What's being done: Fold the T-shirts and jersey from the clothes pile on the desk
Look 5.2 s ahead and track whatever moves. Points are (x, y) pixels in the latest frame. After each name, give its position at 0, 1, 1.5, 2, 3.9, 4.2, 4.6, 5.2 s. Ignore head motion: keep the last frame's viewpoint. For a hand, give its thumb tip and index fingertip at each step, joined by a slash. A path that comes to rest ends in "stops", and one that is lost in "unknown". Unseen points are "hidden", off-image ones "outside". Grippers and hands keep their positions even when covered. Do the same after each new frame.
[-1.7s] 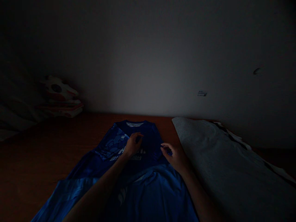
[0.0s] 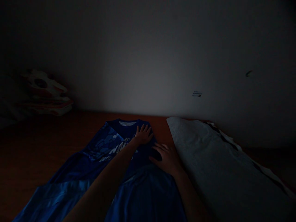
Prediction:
blue sports jersey: (129, 173) (129, 173) (129, 173) (129, 173) (125, 184) (123, 172) (128, 170) (130, 177)
left hand: (153, 135)/(152, 128) (106, 153)/(108, 142) (112, 148)/(114, 139) (107, 149)/(110, 143) unknown
right hand: (150, 158)/(152, 148) (148, 151)/(148, 143) (153, 148)/(153, 141) (150, 144)/(150, 140) (175, 178)/(178, 176) (179, 149)/(182, 146) (172, 165)/(173, 163) (173, 141)/(176, 144)

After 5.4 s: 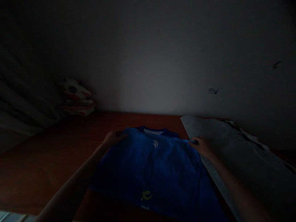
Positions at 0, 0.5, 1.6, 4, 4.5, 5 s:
blue sports jersey: (153, 170) (152, 168) (149, 169) (182, 164) (245, 170) (223, 150)
left hand: (127, 134)/(124, 136) (125, 127)/(123, 128) (118, 168)/(120, 152) (163, 113)/(160, 112) (230, 122)/(226, 118) (152, 140)/(153, 138)
right hand: (187, 142)/(190, 143) (188, 136)/(189, 135) (186, 176)/(182, 163) (226, 158)/(223, 156) (294, 173)/outside (190, 146)/(190, 142)

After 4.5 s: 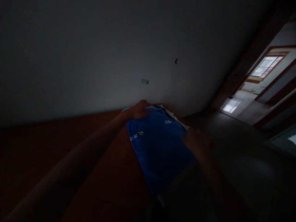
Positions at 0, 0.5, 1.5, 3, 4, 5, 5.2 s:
blue sports jersey: (160, 145) (104, 148) stops
left hand: (149, 110)/(149, 106) (75, 155)/(79, 150) (51, 165)/(51, 157) stops
right hand: (181, 134)/(187, 132) (122, 142)/(124, 137) (95, 149)/(99, 141) (94, 149)/(99, 141) (94, 149)/(98, 141) (98, 145)/(96, 139) (101, 146)/(100, 139)

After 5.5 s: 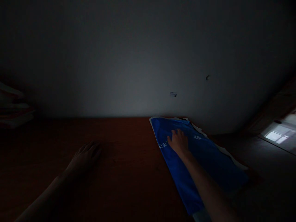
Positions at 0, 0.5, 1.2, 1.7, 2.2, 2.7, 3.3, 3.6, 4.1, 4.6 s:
blue sports jersey: (194, 157) (193, 157) (147, 169) (126, 177) (104, 151) (87, 155) (59, 151) (22, 159) (26, 156) (26, 156)
grey T-shirt: (203, 215) (203, 215) (203, 215) (203, 215) (203, 215) (203, 215) (203, 215) (203, 215) (203, 215) (198, 193)
left hand: (98, 151)/(98, 145) (98, 151)/(99, 145) (112, 159)/(105, 138) (119, 176)/(114, 144) (85, 143)/(85, 144) (77, 147)/(83, 138) (35, 170)/(42, 154) (11, 175)/(18, 155) (117, 160)/(121, 154) (117, 159)/(119, 157)
right hand: (169, 136)/(171, 133) (183, 139)/(181, 139) (139, 133)/(143, 130) (120, 153)/(117, 152) (133, 146)/(135, 144) (132, 151)/(133, 149) (132, 151)/(132, 151) (132, 151)/(132, 150) (143, 148)/(141, 148) unknown

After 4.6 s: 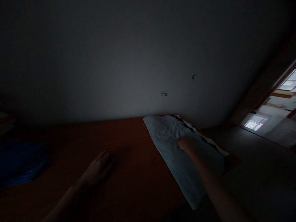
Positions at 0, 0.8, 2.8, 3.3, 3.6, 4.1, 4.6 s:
grey T-shirt: (183, 153) (181, 150) (116, 167) (78, 146) (7, 163) (2, 170) (2, 170)
left hand: (115, 160)/(116, 158) (114, 159)/(116, 157) (108, 171)/(108, 161) (72, 150)/(74, 145) outside (93, 159)/(98, 150) (109, 155)/(112, 154)

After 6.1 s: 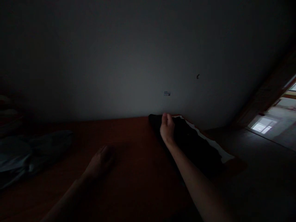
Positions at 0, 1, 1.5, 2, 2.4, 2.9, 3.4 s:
black T-shirt with white logo: (187, 145) (116, 167) (98, 160) (20, 165) (2, 165) stops
left hand: (114, 155)/(113, 151) (111, 179)/(105, 138) (82, 144)/(76, 134) outside (6, 186)/outside (39, 170)/(33, 154) (112, 156)/(112, 155)
right hand: (166, 115)/(160, 118) (125, 152)/(122, 145) (125, 147)/(135, 134) (123, 151)/(133, 137) (122, 152)/(131, 139) (121, 154)/(125, 144) (128, 146)/(128, 141)

